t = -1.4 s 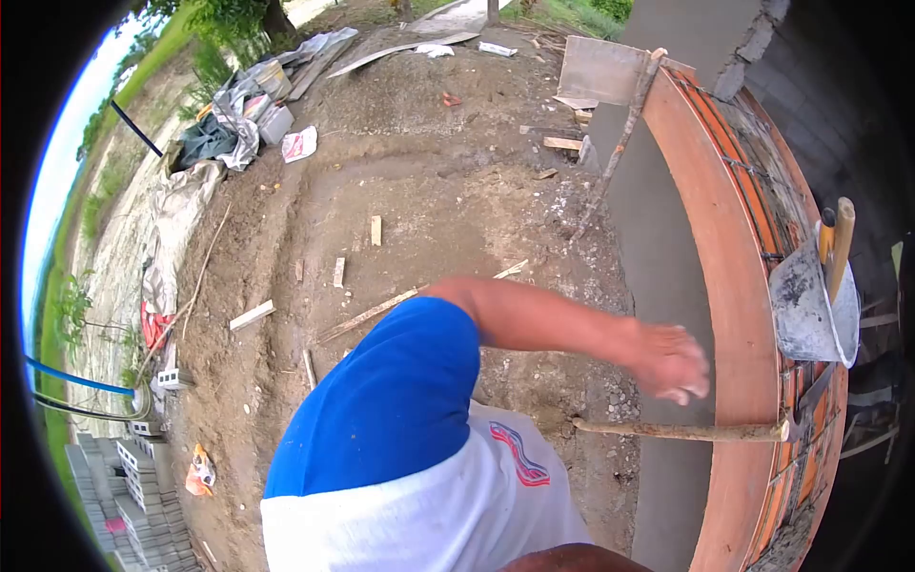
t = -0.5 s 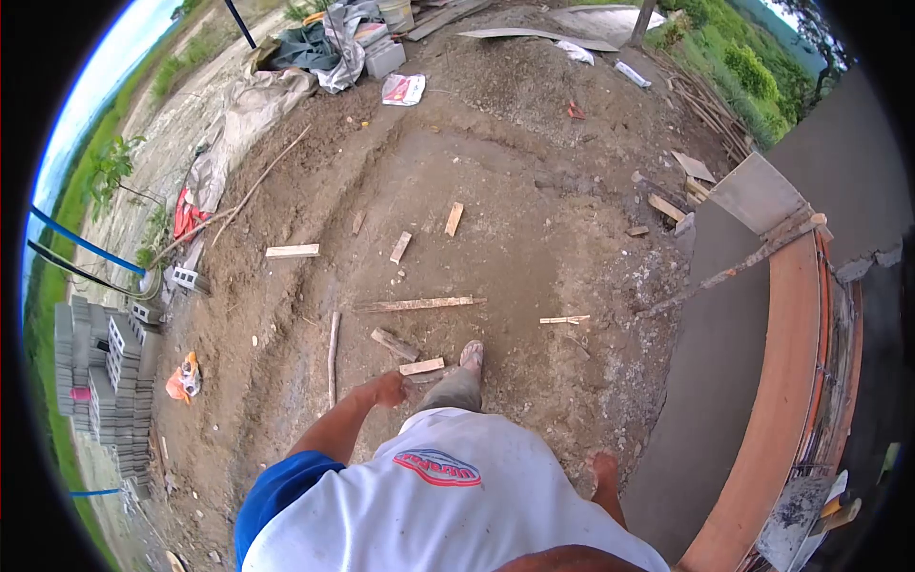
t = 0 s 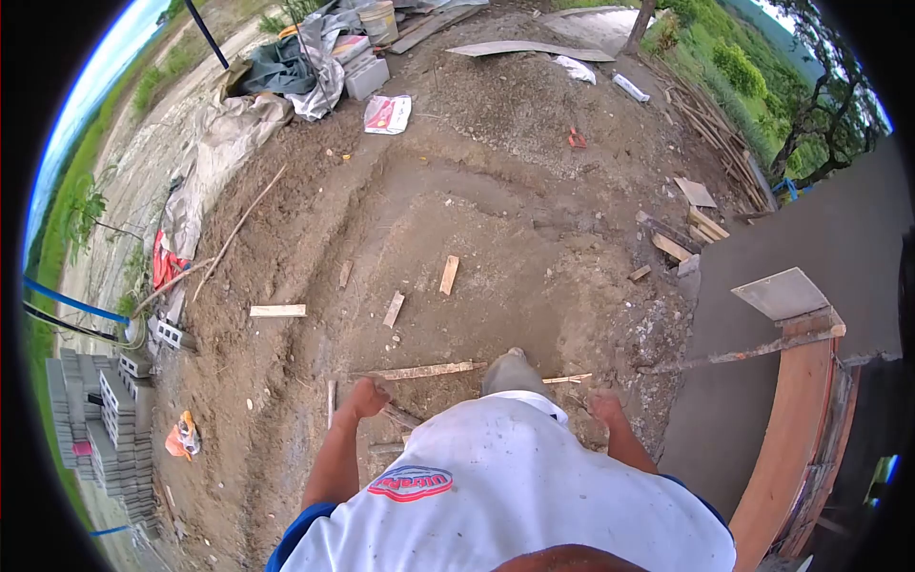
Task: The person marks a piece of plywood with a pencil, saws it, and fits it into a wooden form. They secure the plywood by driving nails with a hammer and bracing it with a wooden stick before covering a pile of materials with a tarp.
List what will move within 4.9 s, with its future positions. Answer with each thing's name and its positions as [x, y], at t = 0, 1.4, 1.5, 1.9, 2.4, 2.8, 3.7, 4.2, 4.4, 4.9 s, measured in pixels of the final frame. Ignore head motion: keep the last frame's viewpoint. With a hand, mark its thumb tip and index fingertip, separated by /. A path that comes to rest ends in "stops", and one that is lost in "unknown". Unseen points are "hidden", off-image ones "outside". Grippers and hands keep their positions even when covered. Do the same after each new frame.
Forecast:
grey-white dusty tarp: [323, 57] [323, 57] [323, 57] [323, 57] [323, 57] [323, 57] [330, 26] outside outside [376, 25]
left hand: [384, 396]/[382, 394] [351, 48]/[351, 51] [354, 40]/[354, 42] [347, 37]/[347, 39] [337, 9]/[336, 13] [342, 8]/[341, 12] [317, 11]/[315, 13] outside outside [383, 24]/[383, 26]
right hand: [589, 402]/[590, 404] [464, 74]/[465, 76] [454, 55]/[456, 57] outside [392, 3]/[393, 4] [390, 9]/[392, 11] outside outside outside outside

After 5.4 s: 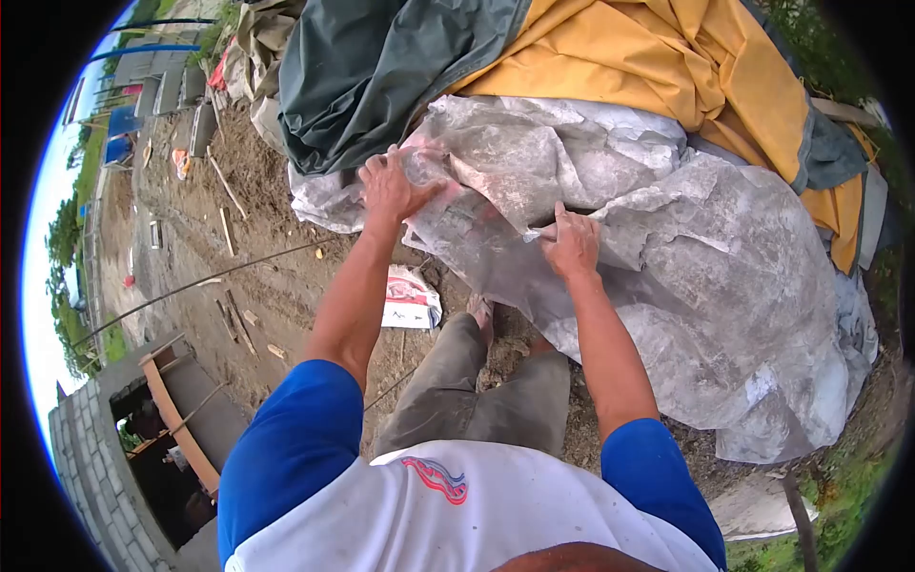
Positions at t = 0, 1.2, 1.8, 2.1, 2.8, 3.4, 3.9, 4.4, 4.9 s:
grey-white dusty tarp: [629, 250] [301, 197] stops
green tarp with yellow underside: [493, 57] [451, 74] [481, 141] [519, 201] [509, 291] [449, 248] [395, 117] stops
left hand: [435, 185]/[389, 153] [363, 282]/[359, 276] [332, 355]/[332, 351] [314, 371]/[314, 363] [329, 399]/[339, 393] [352, 362]/[356, 351] [342, 455]/[344, 453] [320, 452]/[323, 448] [305, 475]/[308, 474]
right hand: [544, 241]/[562, 208] [684, 4]/[738, 30] [768, 209]/[791, 227] [816, 523]/[822, 509] [542, 561]/[550, 566] [435, 350]/[448, 321] [362, 340]/[377, 325] [306, 356]/[313, 341] [226, 355]/[229, 345]

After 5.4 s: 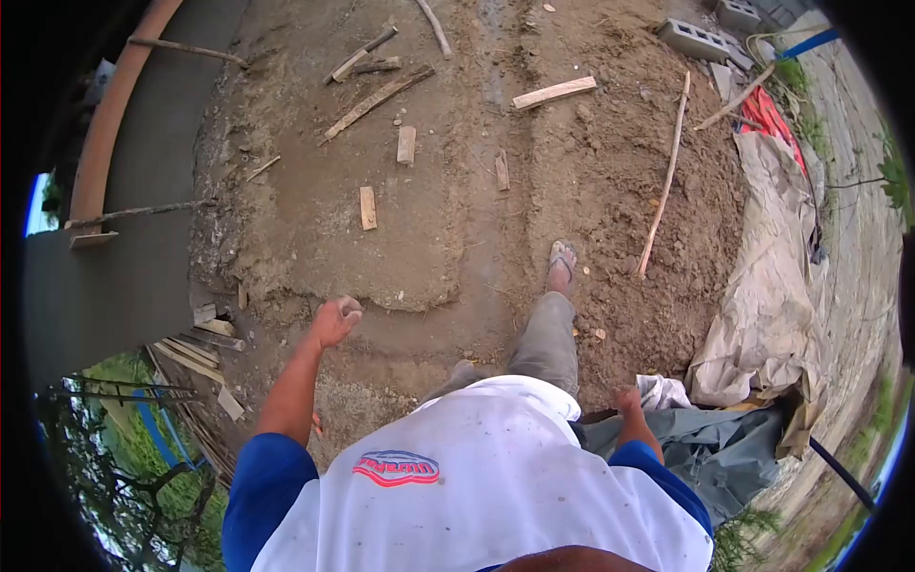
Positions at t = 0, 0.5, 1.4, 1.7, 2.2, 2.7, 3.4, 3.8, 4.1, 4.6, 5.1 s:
dark round stick: [369, 47] [369, 47] [369, 47] [369, 47] [371, 49] [358, 42] [588, 377] [553, 471] hidden hidden hidden
short pale wood block: [349, 66] [349, 66] [349, 66] [349, 66] [357, 67] [339, 47] [544, 400] [572, 545] hidden hidden hidden
weathered brown wood block: [377, 64] [377, 64] [377, 64] [377, 64] [536, 82] [492, 76] [488, 501] [519, 549] [519, 549] hidden hidden
longer pale wood piece: [553, 92] [553, 92] [553, 92] [553, 92] [553, 92] [499, 63] [440, 510] [492, 508] [492, 508] hidden hidden
left hand: [357, 322]/[354, 315] [324, 294]/[325, 299] [308, 89]/[304, 83] [339, 70]/[342, 54] [348, 73]/[347, 62] [325, 52]/[330, 55] [390, 202]/[519, 220] [347, 82]/[373, 88] outside [222, 76]/[221, 82] [225, 32]/[225, 41]
right hand: [613, 384]/[617, 382] [552, 100]/[557, 101] [399, 64]/[403, 55] [391, 58]/[392, 53] [511, 77]/[520, 87] [464, 62]/[468, 71] [388, 468]/[400, 462] [356, 282]/[358, 290] [321, 182]/[323, 196] [352, 38]/[359, 40] outside

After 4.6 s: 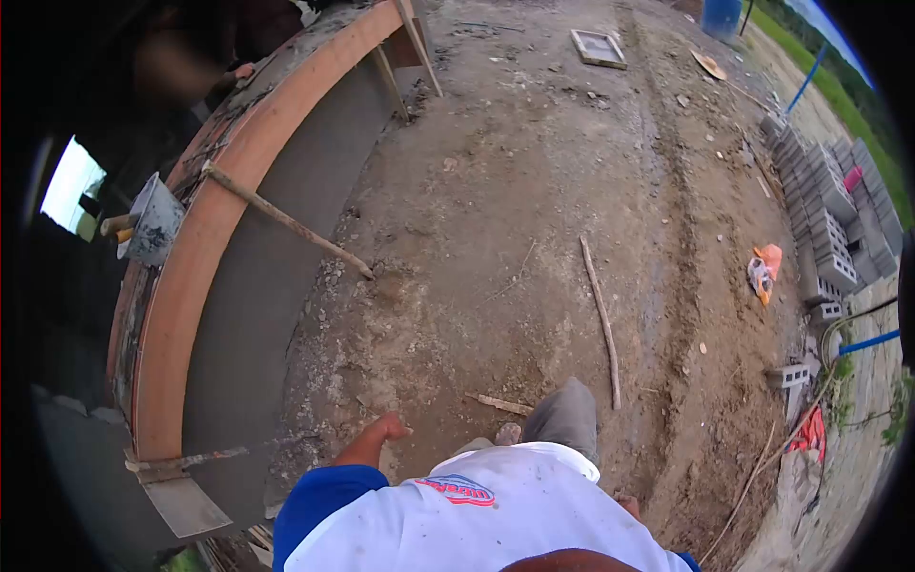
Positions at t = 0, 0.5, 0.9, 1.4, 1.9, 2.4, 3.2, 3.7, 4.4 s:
left hand: [413, 436]/[402, 430] [409, 341]/[402, 345] [377, 238]/[372, 247] [327, 196]/[324, 207] [352, 141]/[352, 148] [397, 83]/[393, 90] [450, 18]/[448, 23] [464, 9]/[461, 14] [469, 3]/[466, 7]
right hand: [609, 501]/[610, 497] [579, 265]/[582, 268] [511, 176]/[513, 180] [493, 146]/[495, 149] [495, 141]/[497, 145] [525, 120]/[527, 123] [543, 57]/[544, 61] [561, 31]/[562, 33] [540, 13]/[543, 14]

